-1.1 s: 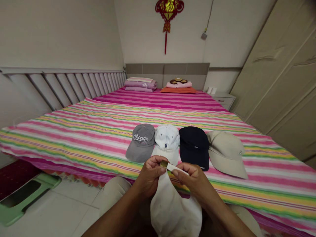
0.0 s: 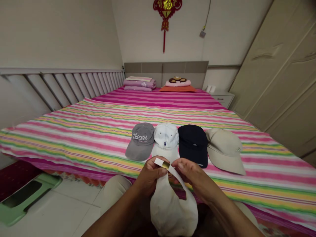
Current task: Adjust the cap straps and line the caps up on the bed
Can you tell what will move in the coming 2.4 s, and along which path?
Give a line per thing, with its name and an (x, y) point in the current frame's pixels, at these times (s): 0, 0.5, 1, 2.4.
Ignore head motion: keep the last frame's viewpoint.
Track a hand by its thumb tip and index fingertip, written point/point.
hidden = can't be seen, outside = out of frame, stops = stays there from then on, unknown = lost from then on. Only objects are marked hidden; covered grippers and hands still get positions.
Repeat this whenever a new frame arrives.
white CK cap: (173, 206) (173, 208) (173, 209) (175, 177)
left hand: (167, 171)/(167, 163) (170, 176)/(170, 167) (170, 170)/(170, 172) (151, 161)/(161, 157)
right hand: (177, 164)/(173, 169) (173, 168)/(177, 174) (173, 170)/(178, 174) (195, 151)/(190, 148)

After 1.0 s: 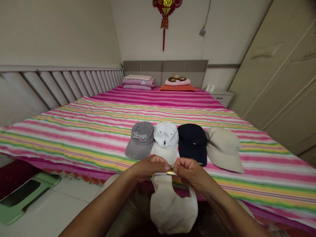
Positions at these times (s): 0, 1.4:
white CK cap: (173, 207) (175, 176)
left hand: (170, 168)/(170, 171) (151, 160)/(162, 156)
right hand: (173, 168)/(178, 173) (196, 150)/(190, 147)

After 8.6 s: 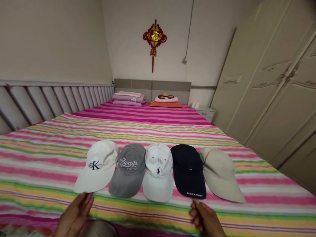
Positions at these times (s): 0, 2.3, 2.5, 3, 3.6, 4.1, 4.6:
gray Always cap: (128, 169) (128, 169) (128, 169) (128, 169) (128, 169) (129, 169) (135, 169)
pale blue polo cap: (159, 170) (159, 170) (159, 170) (159, 170) (159, 170) (157, 168) (164, 166)
dark navy cap: (189, 170) (189, 170) (189, 170) (194, 162) (194, 167) stops
left hand: (86, 195)/(85, 193) (113, 192)/(111, 189) (113, 192)/(110, 189) (113, 192)/(110, 189) (113, 193)/(110, 190) (113, 192)/(110, 190) (121, 191)/(117, 189)
right hand: (193, 198)/(194, 207) (220, 194)/(224, 200) (202, 194)/(204, 199) (201, 182)/(207, 184) (199, 195)/(200, 196) (168, 184)/(172, 188) (176, 185)/(180, 185)

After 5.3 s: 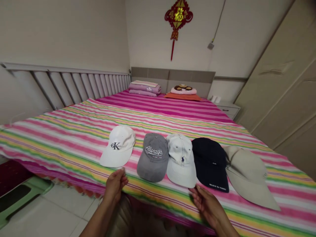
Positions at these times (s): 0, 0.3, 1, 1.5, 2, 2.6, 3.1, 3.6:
white CK cap: (118, 145) (119, 145) (127, 149) stops
left hand: (125, 169)/(123, 171) (114, 162)/(112, 163) (120, 171)/(119, 172) (146, 178)/(145, 179) (149, 177)/(147, 179) (125, 169)/(126, 171) (126, 169)/(127, 171) (141, 174)/(140, 177)
right hand: (194, 185)/(196, 185) (195, 191)/(197, 189) (197, 189)/(198, 190) (222, 186)/(222, 190) (220, 189)/(223, 194) (250, 196)/(255, 200) (247, 198)/(251, 202) (225, 193)/(224, 197)

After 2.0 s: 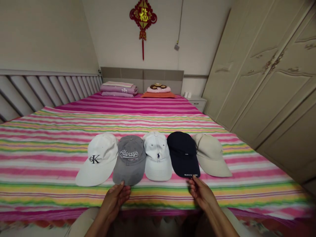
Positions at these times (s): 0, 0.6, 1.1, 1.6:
left hand: (126, 183)/(124, 186) (97, 182)/(98, 184) (99, 181)/(100, 184) (117, 182)/(116, 186)
right hand: (191, 174)/(193, 178) (212, 173)/(215, 175) (210, 175)/(214, 178) (194, 176)/(194, 180)

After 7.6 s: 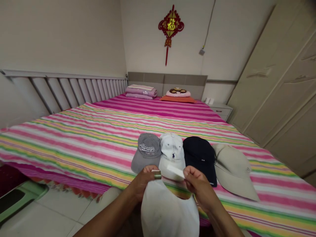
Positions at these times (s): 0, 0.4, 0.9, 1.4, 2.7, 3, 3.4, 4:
white CK cap: (168, 209) (145, 201) (136, 195) (116, 167) (116, 149) stops
gray Always cap: (147, 152) (147, 152) (147, 152) (147, 153) (141, 176) (154, 193) (168, 207) (170, 212)
left hand: (163, 175)/(158, 177) (143, 159)/(144, 168) (112, 173)/(128, 173) (104, 165)/(106, 153) (125, 152)/(133, 150) (142, 165)/(150, 166) (163, 183)/(169, 174) (172, 181)/(171, 181)
right hand: (183, 170)/(185, 177) (170, 191)/(160, 188) (157, 161)/(158, 158) (154, 163)/(152, 165) (155, 203)/(151, 195) (180, 179)/(167, 177) (178, 179)/(179, 180) (178, 181)/(174, 180)

